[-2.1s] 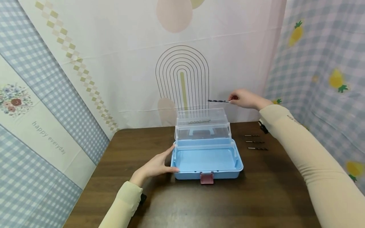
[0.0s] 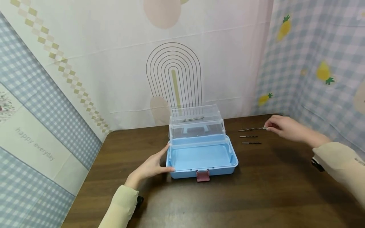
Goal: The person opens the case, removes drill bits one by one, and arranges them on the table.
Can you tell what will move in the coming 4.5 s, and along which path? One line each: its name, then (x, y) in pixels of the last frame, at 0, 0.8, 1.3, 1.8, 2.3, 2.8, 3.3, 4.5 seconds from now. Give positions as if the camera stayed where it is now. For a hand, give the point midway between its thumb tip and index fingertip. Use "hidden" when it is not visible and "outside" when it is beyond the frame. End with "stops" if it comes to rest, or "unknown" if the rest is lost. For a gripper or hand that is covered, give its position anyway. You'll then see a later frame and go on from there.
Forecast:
thick black drill bit with silver shank: (256, 129) (257, 148) (257, 153) stops
right hand: (267, 128) (267, 147) (267, 153) (266, 153) (267, 153) (267, 153) (269, 152) (253, 118)

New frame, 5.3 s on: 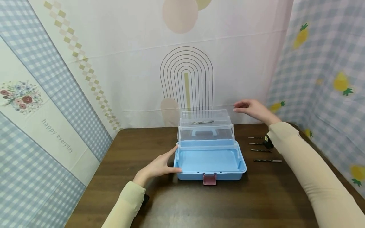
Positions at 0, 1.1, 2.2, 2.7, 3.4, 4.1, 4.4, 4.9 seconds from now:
right hand: (235, 108) (218, 112) (213, 121) (213, 122) (212, 123) (211, 125) (211, 125) (212, 120)

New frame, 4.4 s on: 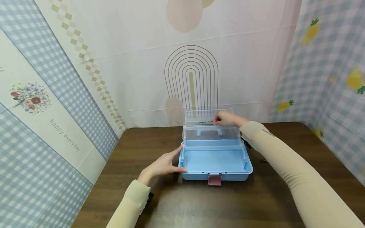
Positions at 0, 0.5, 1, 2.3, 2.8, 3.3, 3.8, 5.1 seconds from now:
silver drill bit: (207, 122) (207, 119) (210, 109) (258, 99) (272, 104) (274, 114) (283, 121) (276, 144)
right hand: (216, 124) (217, 119) (221, 110) (269, 101) (284, 105) (286, 116) (295, 123) (290, 146)

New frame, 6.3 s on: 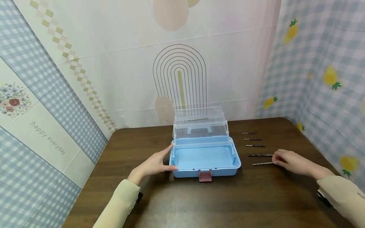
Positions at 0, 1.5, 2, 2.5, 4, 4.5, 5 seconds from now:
right hand: (274, 162) (274, 166) (274, 164) (282, 159) (254, 94) (230, 88) (213, 99)

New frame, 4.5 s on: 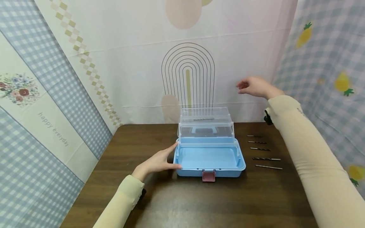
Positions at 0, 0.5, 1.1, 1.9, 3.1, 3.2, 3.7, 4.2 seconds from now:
right hand: (238, 89) (220, 100) (211, 109) (211, 113) (213, 114) stops

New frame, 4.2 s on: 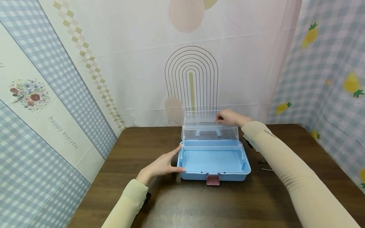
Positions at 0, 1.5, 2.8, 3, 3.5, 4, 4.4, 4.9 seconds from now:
thin silver drill bit: (209, 122) (249, 101) (279, 113) (277, 121) (275, 139) (276, 155) (274, 165) (273, 177)
right hand: (218, 122) (260, 103) (292, 115) (291, 122) (288, 140) (288, 157) (286, 166) (285, 178)

